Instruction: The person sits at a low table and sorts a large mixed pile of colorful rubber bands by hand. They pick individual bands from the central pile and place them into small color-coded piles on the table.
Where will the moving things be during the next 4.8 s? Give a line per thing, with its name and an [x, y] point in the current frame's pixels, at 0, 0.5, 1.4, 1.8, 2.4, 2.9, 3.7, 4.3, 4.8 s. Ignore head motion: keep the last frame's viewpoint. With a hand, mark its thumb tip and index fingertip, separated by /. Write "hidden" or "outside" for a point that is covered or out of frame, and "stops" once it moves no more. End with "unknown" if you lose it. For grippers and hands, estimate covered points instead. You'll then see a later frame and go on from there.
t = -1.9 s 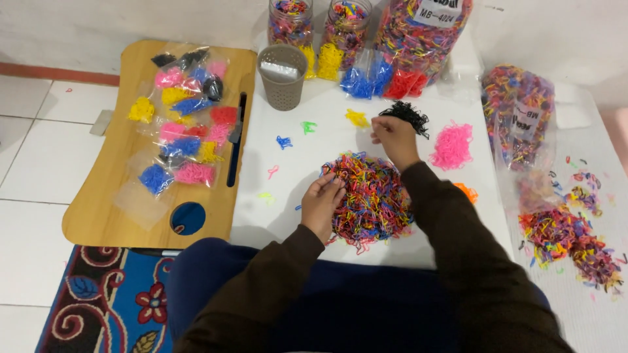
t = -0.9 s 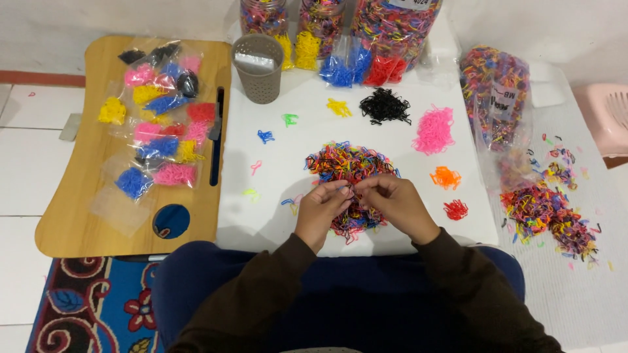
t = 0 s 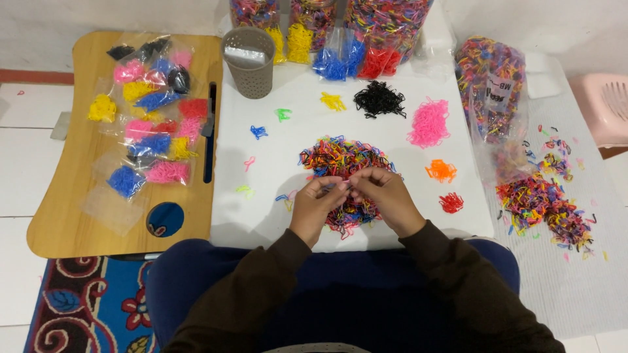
pink rubber band: [347, 184] [370, 162] [438, 130] hidden hidden hidden hidden hidden hidden
black rubber band: hidden hidden hidden hidden hidden [360, 172] [345, 180] [353, 171] [359, 163]
left hand: [344, 185]/[340, 178] [327, 178]/[330, 172] [340, 188]/[346, 175] [353, 219]/[357, 209] [347, 209]/[349, 206] [353, 185]/[349, 166] [344, 181]/[343, 170] [342, 178]/[341, 170] [330, 170]/[329, 165]
right hand: [350, 180]/[348, 179] [375, 163]/[374, 163] [441, 131]/[442, 123] [439, 132]/[438, 118] [374, 197]/[375, 185] [368, 173]/[367, 165] [350, 179]/[346, 173] [341, 179]/[339, 175] [368, 151]/[353, 150]

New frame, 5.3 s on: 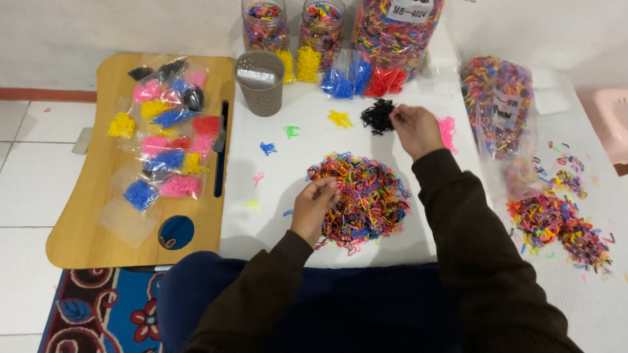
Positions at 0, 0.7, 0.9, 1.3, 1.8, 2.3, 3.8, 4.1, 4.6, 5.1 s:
pink rubber band: [337, 183] [354, 198] [355, 198] [357, 196] [354, 196] [353, 193] hidden hidden hidden hidden
left hand: [333, 183]/[335, 180] [351, 198]/[348, 188] [349, 197]/[351, 189] [344, 198]/[348, 186] [342, 198]/[341, 186] [339, 199]/[341, 183] [337, 193]/[341, 180] [337, 194]/[341, 182] [338, 197]/[341, 183] [326, 192]/[333, 177]
right hand: [408, 108]/[400, 106] [347, 207]/[349, 188] [355, 200]/[354, 193] [364, 196]/[362, 193] [364, 196]/[360, 194] [365, 194]/[361, 191] [391, 176]/[387, 170] [368, 192]/[361, 184] [410, 178]/[413, 167] [344, 272]/[327, 268]

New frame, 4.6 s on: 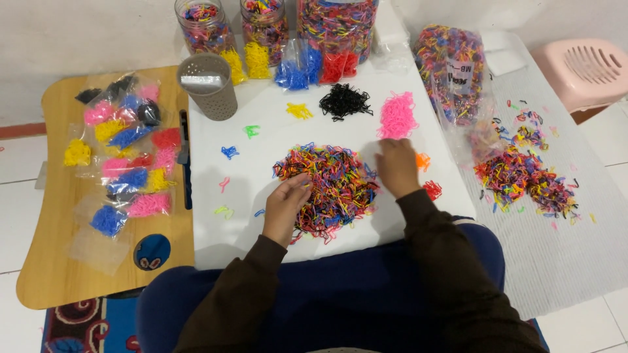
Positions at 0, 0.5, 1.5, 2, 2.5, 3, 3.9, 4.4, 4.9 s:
left hand: [304, 188]/[307, 175] [292, 186]/[298, 170] [289, 192]/[300, 172] [297, 207]/[297, 201] [308, 190]/[310, 184] [309, 192]/[310, 181] [320, 196]/[312, 186] [323, 196]/[321, 191] [316, 195]/[314, 191]
right hand: [378, 158]/[379, 147] [318, 262]/[301, 260] [324, 188]/[318, 186] [313, 212]/[312, 207] [312, 194]/[309, 177] [323, 183]/[321, 176] [324, 184]/[322, 178] [324, 184]/[323, 177] [317, 188]/[315, 180]

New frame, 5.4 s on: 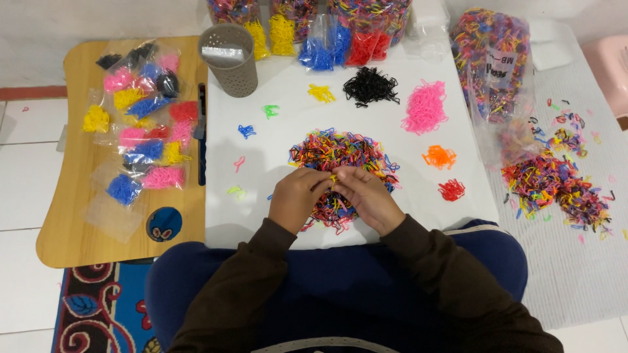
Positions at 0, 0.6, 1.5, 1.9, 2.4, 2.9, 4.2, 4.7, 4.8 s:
yellow rubber band: [333, 178] [339, 169] [326, 84] hidden hidden hidden hidden hidden hidden
red rubber band: hidden hidden hidden hidden [340, 174] [338, 177] [453, 152] hidden hidden
left hand: [328, 182]/[331, 174] [328, 168]/[328, 160] [292, 150]/[289, 146] [322, 160]/[317, 153] [342, 179]/[336, 175] [338, 186]/[336, 181] [241, 147]/[240, 151] [260, 164]/[255, 149] [273, 174]/[269, 161]
right hand: [340, 173]/[334, 170] [345, 166]/[343, 159] [332, 86]/[326, 79] [361, 183]/[351, 164] [343, 185]/[341, 171] [340, 186]/[339, 174] [454, 148]/[461, 151] [411, 150]/[412, 150] [408, 151]/[407, 152]

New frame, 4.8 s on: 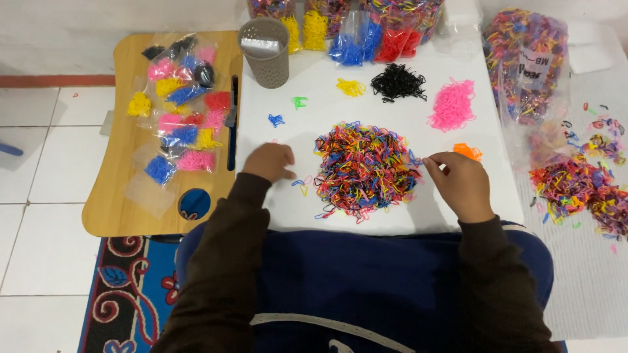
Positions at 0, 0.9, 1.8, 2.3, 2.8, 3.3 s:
left hand: [293, 177]/[290, 165] [311, 182]/[312, 173] [366, 188]/[364, 175] [370, 188]/[367, 175] [364, 184]/[359, 173] [365, 189]/[366, 177]
right hand: [430, 163]/[429, 163] [406, 175]/[408, 172] [375, 182]/[375, 177] [372, 183]/[375, 179] [376, 180]/[380, 176] [370, 187]/[368, 183]

